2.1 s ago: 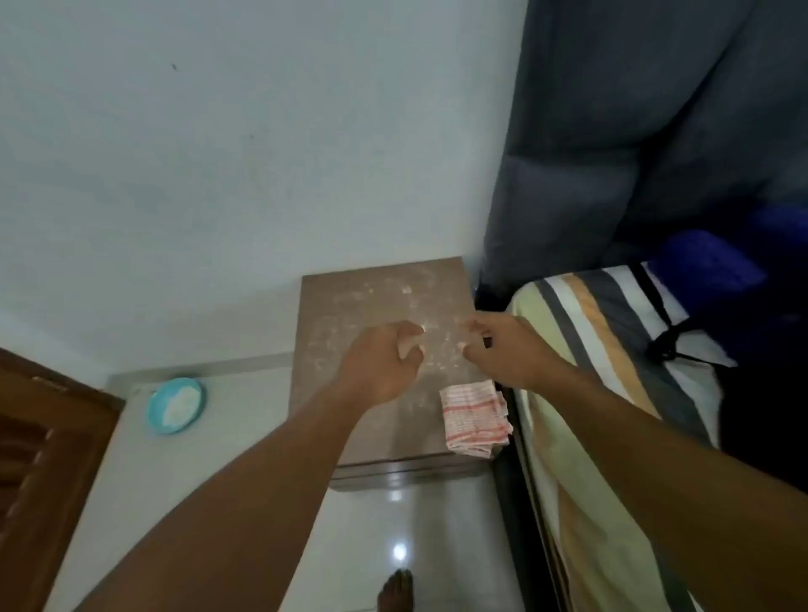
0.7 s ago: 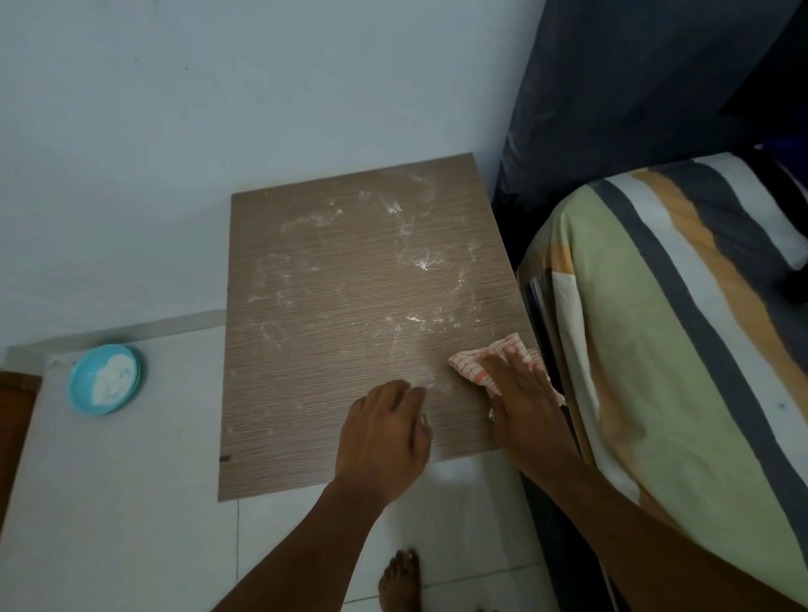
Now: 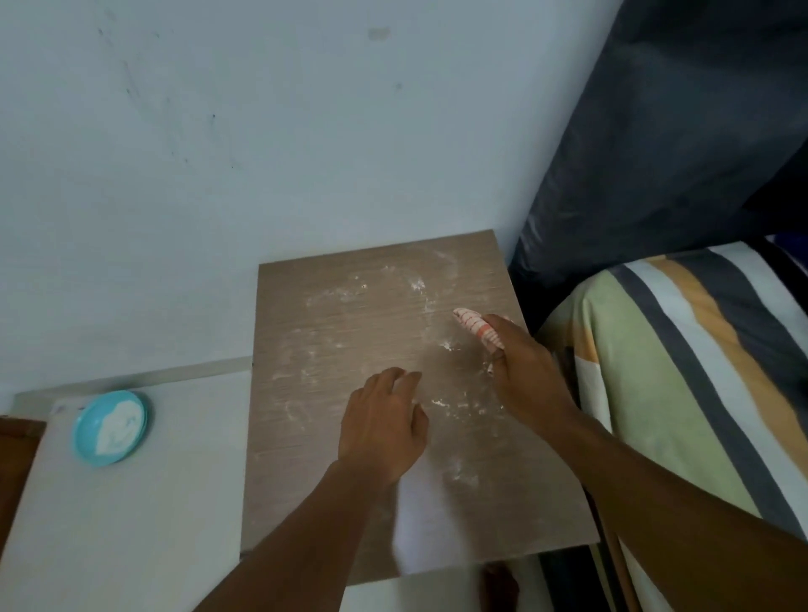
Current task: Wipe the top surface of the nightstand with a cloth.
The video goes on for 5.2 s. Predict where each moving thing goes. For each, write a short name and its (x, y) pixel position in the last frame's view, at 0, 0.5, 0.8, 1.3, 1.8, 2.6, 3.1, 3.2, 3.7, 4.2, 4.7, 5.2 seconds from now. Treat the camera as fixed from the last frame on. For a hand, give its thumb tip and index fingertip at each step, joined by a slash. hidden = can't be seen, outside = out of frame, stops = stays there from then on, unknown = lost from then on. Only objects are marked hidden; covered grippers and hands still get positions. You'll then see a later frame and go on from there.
red and white checked cloth: (484, 333) (461, 247) (464, 274) (493, 425) (524, 548) (466, 246) (506, 324) (515, 350) (576, 526) (471, 266) (410, 256) (435, 296)
left hand: (417, 405)/(416, 370) (422, 339)/(415, 335) (420, 348)/(412, 322) (423, 386)/(416, 354) (418, 442)/(411, 408) (420, 343)/(412, 333) (426, 370)/(414, 344) (430, 389)/(417, 358) (434, 405)/(422, 389) (416, 368)/(408, 360) (396, 358)/(397, 352) (395, 377)/(398, 342)
right hand: (497, 346)/(478, 312) (451, 259)/(441, 244) (452, 299)/(441, 271) (487, 470)/(473, 420) (544, 610)/(513, 562) (478, 264)/(468, 236) (508, 356)/(504, 317) (518, 385)/(512, 343) (602, 558)/(591, 553) (486, 277)/(483, 260) (409, 266)/(410, 244) (426, 322)/(422, 294)

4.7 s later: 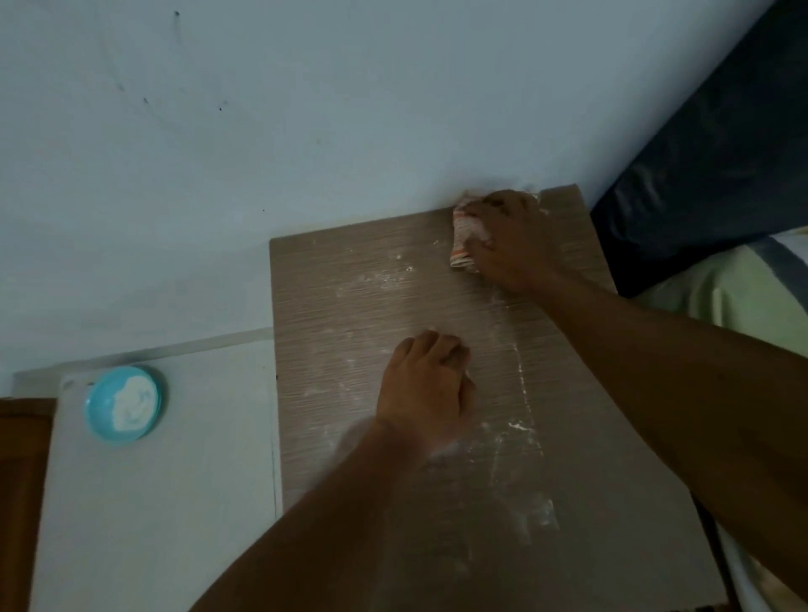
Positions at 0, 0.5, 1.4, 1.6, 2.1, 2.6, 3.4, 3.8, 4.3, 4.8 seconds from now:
red and white checked cloth: (475, 228) (511, 283) outside outside (453, 229) (456, 272) outside (483, 505) (404, 234) (438, 326)
left hand: (465, 374)/(459, 357) (462, 396)/(461, 347) outside/(463, 562) outside/(460, 546) (428, 370)/(423, 328) (417, 398)/(417, 349) outside (398, 578)/(392, 513) (382, 365)/(380, 329) (384, 437)/(384, 391)
right hand: (471, 241)/(469, 209) (496, 318)/(487, 278) outside outside (459, 248)/(458, 209) (432, 304)/(434, 258) outside (508, 530)/(492, 488) (415, 251)/(404, 215) (420, 361)/(408, 319)

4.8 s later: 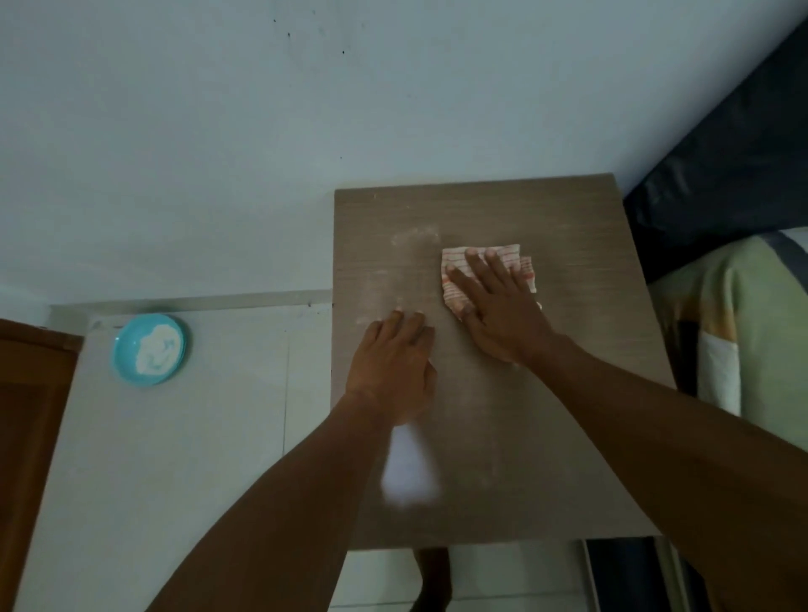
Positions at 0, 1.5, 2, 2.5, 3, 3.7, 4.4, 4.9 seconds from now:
red and white checked cloth: (482, 275) (553, 205) (545, 273) (533, 458) outside (447, 204) (454, 384) (452, 572)
left hand: (429, 361)/(428, 326) (495, 302)/(490, 275) (483, 328)/(481, 293) (463, 491)/(454, 441) (447, 562)/(440, 508) (384, 316)/(386, 293) (385, 444)/(385, 402) (384, 575)/(386, 531)
right hand: (463, 303)/(455, 268) (559, 212)/(557, 196) (538, 288)/(526, 269) (534, 483)/(512, 455) (530, 569)/(511, 568) (433, 222)/(426, 199) (436, 417)/(419, 376) (477, 577)/(442, 557)

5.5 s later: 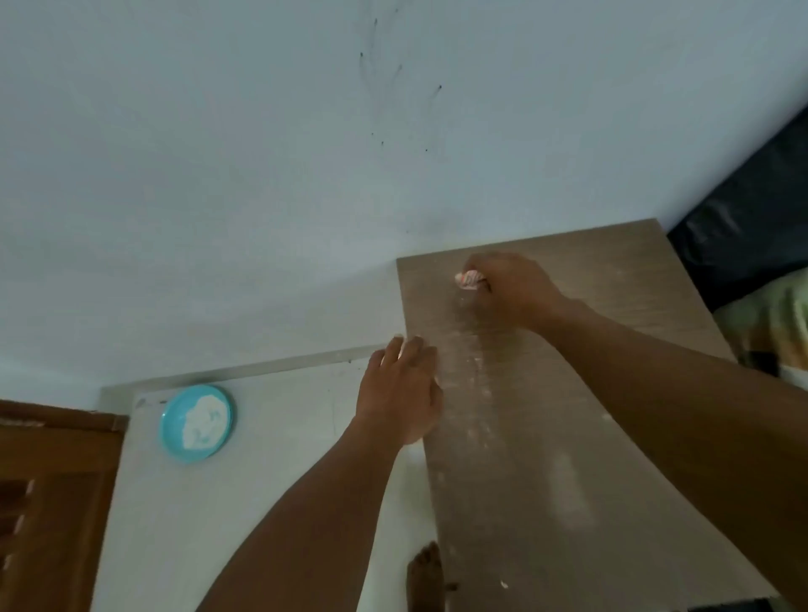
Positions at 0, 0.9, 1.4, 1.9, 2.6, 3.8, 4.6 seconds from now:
red and white checked cloth: (472, 280) (507, 470) outside (427, 294) (431, 325) (453, 404) (424, 312)
left hand: (432, 380)/(430, 352) (435, 523)/(434, 473) outside/(455, 586) (417, 423)/(417, 384) (404, 399)/(404, 372) (395, 486)/(406, 492) (381, 377)/(390, 379)
right hand: (480, 289)/(470, 276) (491, 508)/(476, 468) outside (439, 300)/(430, 286) (418, 357)/(411, 325) (466, 405)/(451, 389) (413, 345)/(403, 317)

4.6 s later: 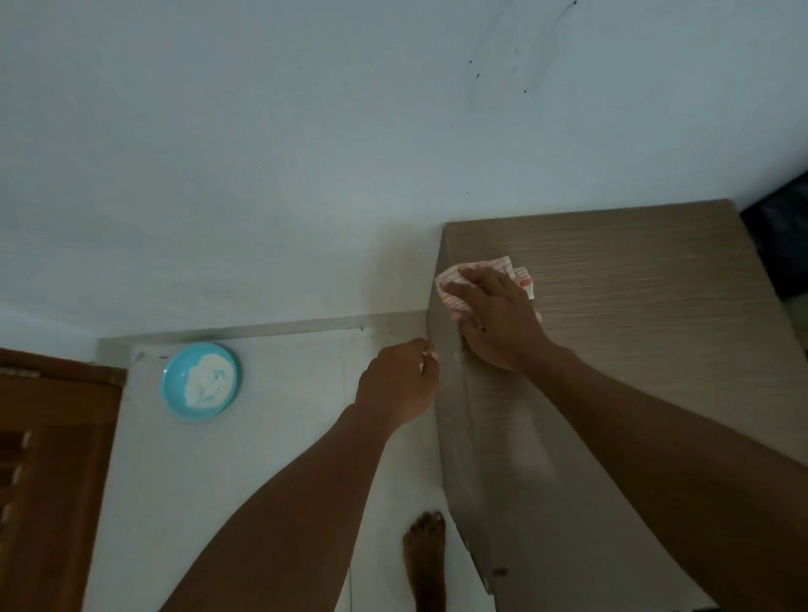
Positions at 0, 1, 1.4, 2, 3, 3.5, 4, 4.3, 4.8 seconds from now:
red and white checked cloth: (477, 285) outside (695, 532) (636, 469) (558, 395) (521, 404) outside outside (590, 501)
left hand: (430, 354)/(436, 356) outside (552, 576)/(552, 515) (555, 542)/(548, 480) (490, 495)/(483, 446) (479, 485)/(477, 434) outside/(505, 600) outside (515, 543)/(510, 482)
right hand: (464, 321)/(451, 289) outside (668, 496)/(660, 491) (633, 488)/(604, 458) (563, 389)/(541, 378) (516, 430)/(495, 388) outside outside (588, 480)/(572, 475)

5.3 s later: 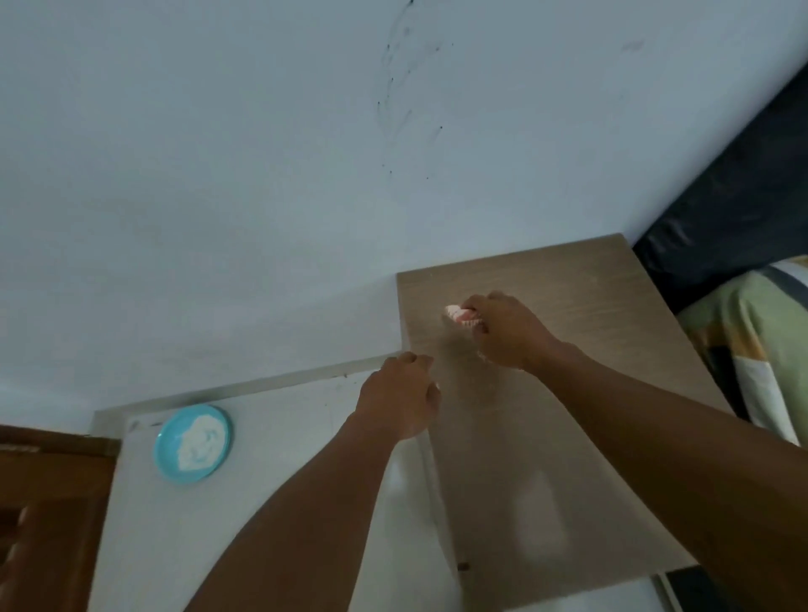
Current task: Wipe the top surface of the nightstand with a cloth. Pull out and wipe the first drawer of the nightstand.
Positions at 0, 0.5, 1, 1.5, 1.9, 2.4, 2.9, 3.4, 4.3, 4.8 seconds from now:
red and white checked cloth: (463, 318) (431, 276) (451, 363) (502, 549) outside outside outside (520, 599) (627, 570) (742, 542)
left hand: (435, 378)/(431, 353) (413, 340)/(408, 320) (430, 398)/(426, 384) (457, 566)/(459, 521) outside outside outside/(490, 591) outside/(489, 589) outside/(590, 575) outside/(650, 562)
right hand: (474, 326)/(465, 308) (437, 296)/(423, 275) (459, 381)/(441, 361) (515, 574)/(490, 543) outside outside outside/(534, 603) (511, 605)/(537, 601) (617, 579)/(653, 575) (740, 555)/(792, 543)

